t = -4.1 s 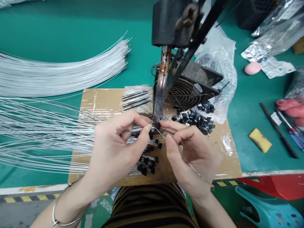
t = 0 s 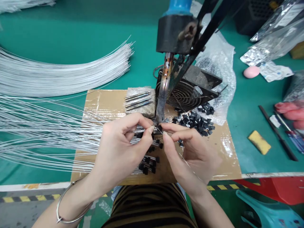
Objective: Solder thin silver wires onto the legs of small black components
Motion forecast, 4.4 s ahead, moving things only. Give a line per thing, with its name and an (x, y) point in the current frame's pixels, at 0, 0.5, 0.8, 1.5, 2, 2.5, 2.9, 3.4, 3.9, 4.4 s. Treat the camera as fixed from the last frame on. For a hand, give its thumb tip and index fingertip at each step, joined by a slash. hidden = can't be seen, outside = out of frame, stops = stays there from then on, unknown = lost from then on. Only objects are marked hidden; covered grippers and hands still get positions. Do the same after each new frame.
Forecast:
thin solder wire: (182, 158) (182, 158) (182, 158) (193, 156) (227, 143) (227, 144) (226, 142) (226, 143) (187, 165) (184, 163)
small bunch of thin silver wires: (90, 131) (90, 132) (90, 132) (89, 132) (82, 130) (82, 130) (82, 130) (82, 130) hidden hidden
small bunch of thin silver wires: hidden hidden hidden hidden hidden hidden (34, 80) (23, 98) (69, 134) (75, 141)
left hand: (150, 131)/(153, 135) (151, 130)/(152, 136) (151, 129)/(153, 134) (148, 132)/(149, 138) (133, 135)/(138, 130) (111, 75)/(109, 78) (99, 71)/(96, 72) (94, 92)/(91, 97) (122, 145)/(118, 155) (131, 150)/(130, 156)
right hand: (165, 138)/(167, 143) (165, 138)/(167, 141) (164, 139)/(165, 140) (175, 134)/(179, 135) (253, 137)/(219, 126) (247, 136)/(217, 131) (243, 135)/(215, 132) (243, 137)/(216, 135) (159, 154)/(161, 163) (158, 152)/(162, 163)

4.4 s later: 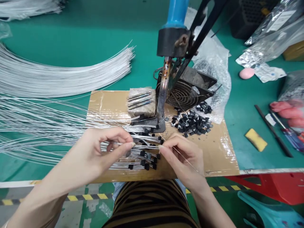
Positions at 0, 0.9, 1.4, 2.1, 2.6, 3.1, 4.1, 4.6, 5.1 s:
thin solder wire: (183, 157) (185, 154) (183, 152) (184, 152) stops
small bunch of thin silver wires: (83, 136) (92, 136) (93, 135) (93, 135) (93, 135) (93, 135) (94, 135) stops
left hand: (134, 146)/(133, 151) (151, 143)/(151, 149) (152, 141)/(152, 148) (152, 144)/(153, 151) (150, 144)/(154, 147) (151, 142)/(152, 145) (150, 144)/(152, 149) (151, 145)/(153, 148) (152, 142)/(153, 145)
right hand: (159, 148)/(163, 157) (168, 140)/(159, 139) (161, 145)/(158, 143) (163, 144)/(160, 146) (164, 142)/(160, 144) (165, 141)/(159, 142) (161, 144)/(159, 145) (163, 144)/(163, 149) (164, 142)/(162, 143)

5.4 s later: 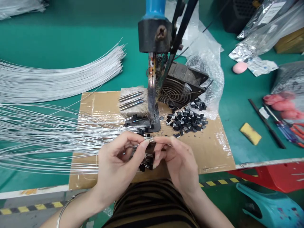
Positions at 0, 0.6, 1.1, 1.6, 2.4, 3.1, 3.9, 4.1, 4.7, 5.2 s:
thin solder wire: (180, 147) (197, 152) (198, 151) (183, 159) (185, 152) (182, 150) (181, 150) (180, 149) stops
small black component: (175, 136) (175, 136) (172, 139) (152, 141) (155, 140) (153, 134) (154, 125) (153, 124) stops
small bunch of thin silver wires: (83, 139) (85, 140) (84, 139) (86, 139) (88, 137) (88, 135) (90, 129) stops
left hand: (145, 142)/(146, 147) (144, 141)/(146, 143) (143, 141)/(145, 142) (145, 141)/(147, 143) (149, 143)/(151, 147) (150, 140)/(151, 144) (148, 128)/(147, 131) (147, 126)/(147, 129) (147, 124)/(147, 126) (146, 124)/(147, 125)
right hand: (172, 137)/(158, 140) (176, 138)/(174, 135) (174, 140)/(174, 140) (155, 147)/(153, 143) (157, 138)/(156, 135) (176, 138)/(159, 127) (162, 136)/(166, 143) (161, 133)/(166, 142) (162, 131)/(166, 139) (161, 130)/(166, 139)

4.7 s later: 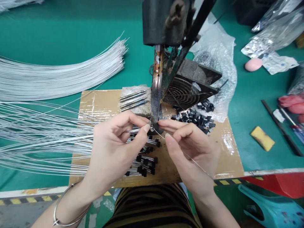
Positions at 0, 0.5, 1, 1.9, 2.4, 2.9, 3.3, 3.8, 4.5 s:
thin solder wire: (188, 156) (188, 157) (188, 158) (186, 159) (185, 159) (183, 161) (183, 161) (181, 163) (180, 164)
right hand: (167, 136)/(171, 147) (165, 136)/(171, 147) (165, 137)/(171, 147) (164, 137)/(167, 146) (163, 138)/(166, 145) (162, 139)/(165, 145) (161, 140)/(164, 144) (161, 139)/(162, 144) (160, 140)/(161, 145)

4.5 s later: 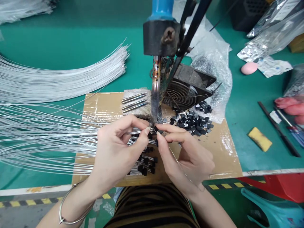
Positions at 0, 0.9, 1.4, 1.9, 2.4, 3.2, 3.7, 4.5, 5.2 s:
thin solder wire: (178, 161) (178, 161) (202, 152) (231, 148) (227, 142) (227, 140) (184, 171) (181, 168) (179, 171)
small black component: (155, 129) (155, 130) (143, 133) (112, 116) (112, 116) (112, 116) (112, 116) (111, 117) (138, 127)
small bunch of thin silver wires: (88, 135) (88, 135) (76, 134) (24, 126) (24, 126) (24, 126) (24, 126) (30, 127) (61, 134)
small bunch of thin silver wires: hidden hidden hidden hidden (40, 89) (12, 94) (49, 151) (79, 152) (80, 152)
left hand: (150, 131)/(151, 133) (149, 131)/(149, 134) (132, 139)/(137, 139) (96, 96)/(95, 97) (93, 82)/(91, 85) (75, 80)/(76, 80) (117, 153)/(114, 161) (97, 115)/(94, 114) (128, 128)/(130, 130)
right hand: (160, 139)/(160, 143) (160, 139)/(160, 142) (202, 127)/(199, 130) (257, 137)/(238, 146) (238, 130)/(227, 143) (244, 133)/(222, 139) (145, 177)/(147, 176) (155, 163)/(159, 174) (156, 166)/(161, 178)

